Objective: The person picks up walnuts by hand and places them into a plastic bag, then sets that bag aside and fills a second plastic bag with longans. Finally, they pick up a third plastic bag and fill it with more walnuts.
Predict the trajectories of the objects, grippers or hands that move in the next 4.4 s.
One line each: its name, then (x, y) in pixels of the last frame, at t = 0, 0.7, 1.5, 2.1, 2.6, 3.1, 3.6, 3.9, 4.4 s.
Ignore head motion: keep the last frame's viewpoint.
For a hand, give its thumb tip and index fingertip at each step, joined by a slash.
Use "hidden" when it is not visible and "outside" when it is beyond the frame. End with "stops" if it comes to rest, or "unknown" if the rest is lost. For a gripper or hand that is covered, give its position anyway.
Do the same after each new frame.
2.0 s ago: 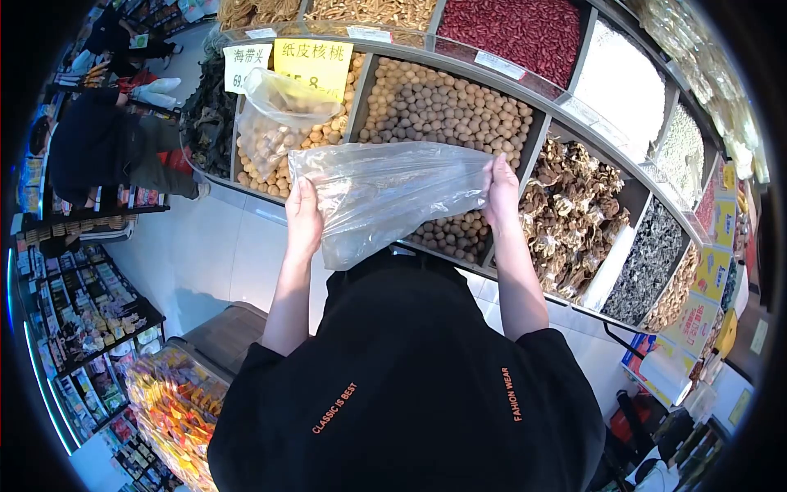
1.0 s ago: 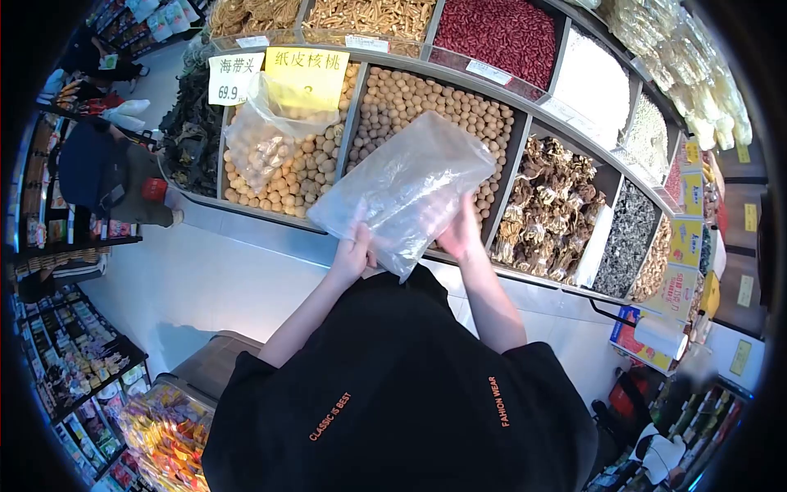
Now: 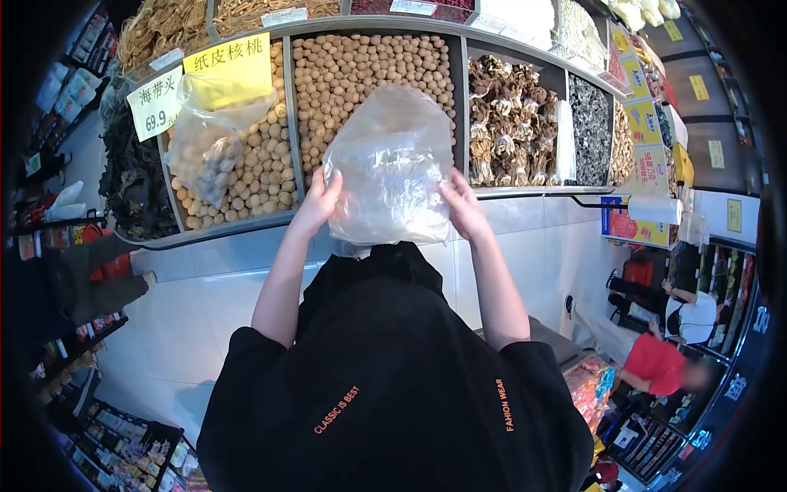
empty clear plastic bag: (389, 172) (390, 206) (416, 195) (422, 207) (446, 219) (433, 201) (453, 186) (443, 197) (407, 179)
left hand: (341, 176)/(332, 160) (338, 231)/(343, 208) (376, 219)/(386, 196) (386, 219)/(387, 224) (420, 235)/(421, 216) (403, 209)/(408, 212) (421, 210)/(414, 217) (432, 217)/(425, 195) (367, 192)/(364, 176)
right hand: (440, 185)/(436, 171) (449, 226)/(442, 204) (483, 214)/(466, 197) (469, 203)/(472, 207) (506, 213)/(488, 199) (486, 184)/(478, 189) (514, 177)/(522, 173) (503, 180)/(501, 158) (472, 156)/(467, 148)

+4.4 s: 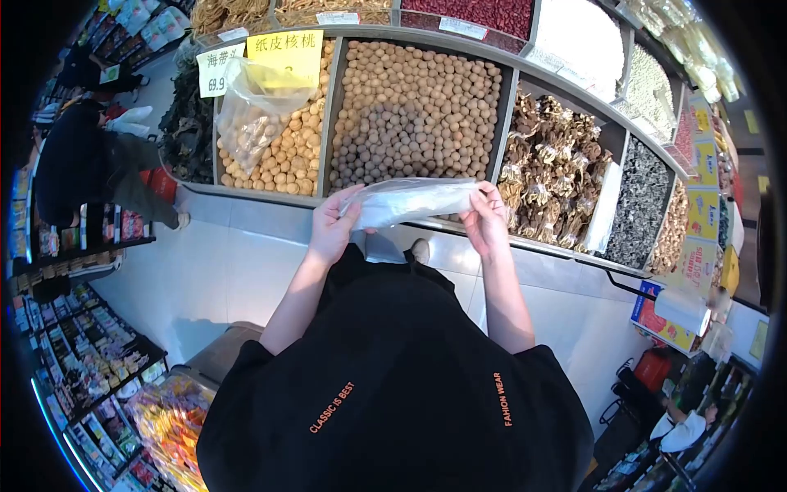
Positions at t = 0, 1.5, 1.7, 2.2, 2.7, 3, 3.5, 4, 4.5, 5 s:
empty clear plastic bag: (412, 200) (405, 157) (448, 92) (454, 66) stops
clear plastic bag for walnuts: (257, 114) (257, 114) (257, 114) (257, 114) (257, 114) (254, 116) (254, 125) (245, 134) (213, 156) (228, 159)
left hand: (356, 202)/(361, 186) (361, 144)/(362, 144) (388, 78)/(385, 74) (357, 173)/(360, 165) (313, 156)/(309, 137) (251, 147)/(246, 142) (223, 142)/(231, 141) (221, 137)/(236, 139) (186, 144)/(214, 123) (209, 140)/(234, 130)
right hand: (479, 195)/(476, 185) (454, 160)/(452, 171) (506, 108)/(502, 108) (466, 110)/(466, 108) (449, 85)/(450, 88) (267, 110)/(275, 95) (251, 111)/(252, 110) (200, 117)/(219, 116) (179, 154)/(182, 152) (189, 149)/(192, 142)

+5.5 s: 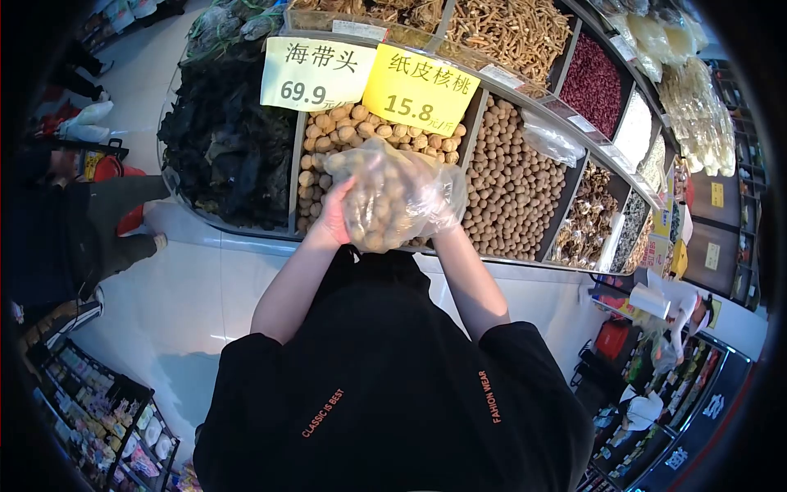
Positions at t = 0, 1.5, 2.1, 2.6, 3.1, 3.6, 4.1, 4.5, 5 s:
clear plastic bag for walnuts: (391, 197) (405, 196) (394, 207) (349, 200) (331, 211) (333, 210) (333, 212) (336, 211) (344, 212)
handful of walnuts: hidden (428, 176) (430, 175) (429, 172) (418, 163) (417, 169) (422, 181) (431, 178) hidden
left hand: (347, 171)/(380, 167) (382, 181)/(404, 175) (353, 208)/(375, 186) (313, 215)/(327, 188) (287, 235)/(301, 203) (290, 235)/(308, 204) (289, 235)/(311, 203) (293, 234)/(314, 205) (300, 232)/(320, 202)
right hand: (393, 180)/(397, 160) (451, 157)/(427, 155) (452, 158)/(433, 149) (453, 155)/(423, 145) (442, 145)/(412, 134) (435, 157)/(418, 150) (450, 172)/(433, 166) (459, 181)/(446, 169) (443, 194)/(439, 178)

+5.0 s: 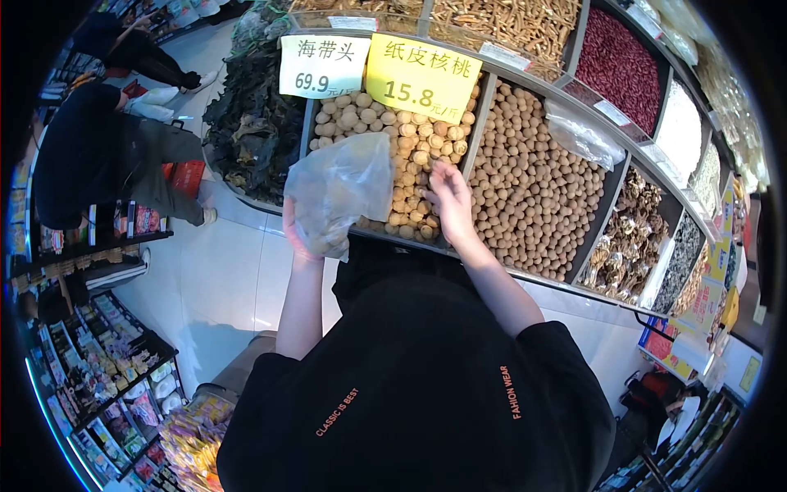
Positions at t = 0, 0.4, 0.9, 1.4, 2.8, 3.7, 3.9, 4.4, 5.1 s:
clear plastic bag for walnuts: (336, 191) (368, 203) (373, 198) (380, 193) (353, 176) (325, 162) (318, 158) (319, 159) (313, 153)
handful of walnuts: hidden hidden hidden hidden (431, 181) (427, 196) (432, 200) (430, 196) hidden
left hand: (285, 201)/(310, 177) (317, 183)/(348, 173) (352, 170)/(378, 174) (357, 165)/(382, 165) (306, 157)/(335, 146) (285, 147)/(306, 127) (280, 146)/(303, 128) (282, 142)/(306, 126) (268, 151)/(307, 123)
right hand: (434, 178)/(435, 163) (362, 183)/(358, 176) (376, 167)/(356, 164) (404, 164)/(388, 155) (453, 158)/(436, 142) (452, 182)/(449, 169) (442, 192)/(450, 183) (423, 203)/(433, 189) (416, 216)/(425, 185)

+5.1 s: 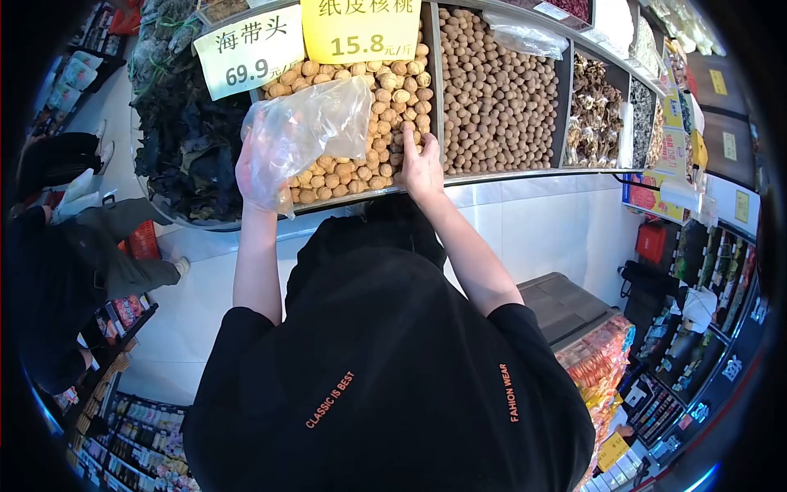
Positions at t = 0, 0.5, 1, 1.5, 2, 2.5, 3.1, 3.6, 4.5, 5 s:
clear plastic bag for walnuts: (301, 135) (300, 136) (309, 131) (310, 129) (319, 138) (324, 155) (359, 152) (378, 134) (412, 153) (386, 152)
left hand: (253, 154)/(275, 109) (251, 133)/(264, 105) (258, 127)/(272, 97) (261, 126)/(276, 96) (268, 130)/(282, 100) (320, 151)/(341, 151) (373, 149)/(374, 149) (392, 134)/(381, 139) (396, 130)/(411, 134) (350, 124)/(384, 128)
right hand: (408, 159)/(408, 126) (405, 136)/(406, 117) (403, 140)/(397, 118) (403, 160)/(391, 137) (392, 131)/(388, 125) (315, 139)/(311, 116) (359, 122)/(337, 102) (387, 82)/(354, 88) (416, 102)/(389, 106) (400, 115)/(375, 115)

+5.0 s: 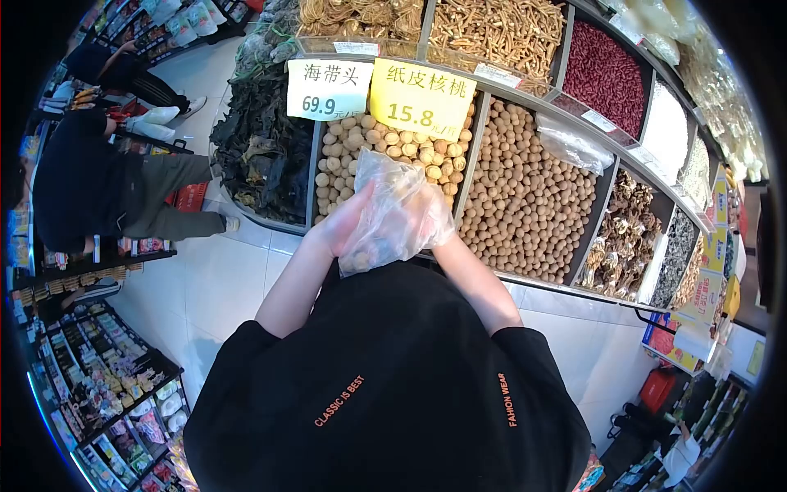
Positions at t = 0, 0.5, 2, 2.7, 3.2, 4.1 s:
clear plastic bag for walnuts: (391, 213) (365, 212) (334, 200) (288, 167) (270, 144) (284, 149)
handful of walnuts: hidden hidden (395, 218) (393, 137) hidden hidden
left hand: (368, 179)/(398, 193) (349, 179)/(379, 195) (291, 186)/(324, 190) (258, 181)/(279, 168) (239, 163)/(257, 148) (245, 152)/(267, 145)
right hand: (414, 186)/(396, 180) (364, 210)/(361, 184) (388, 198)/(380, 189) (383, 155)/(387, 137) (359, 155)/(369, 148) (352, 186)/(353, 172)

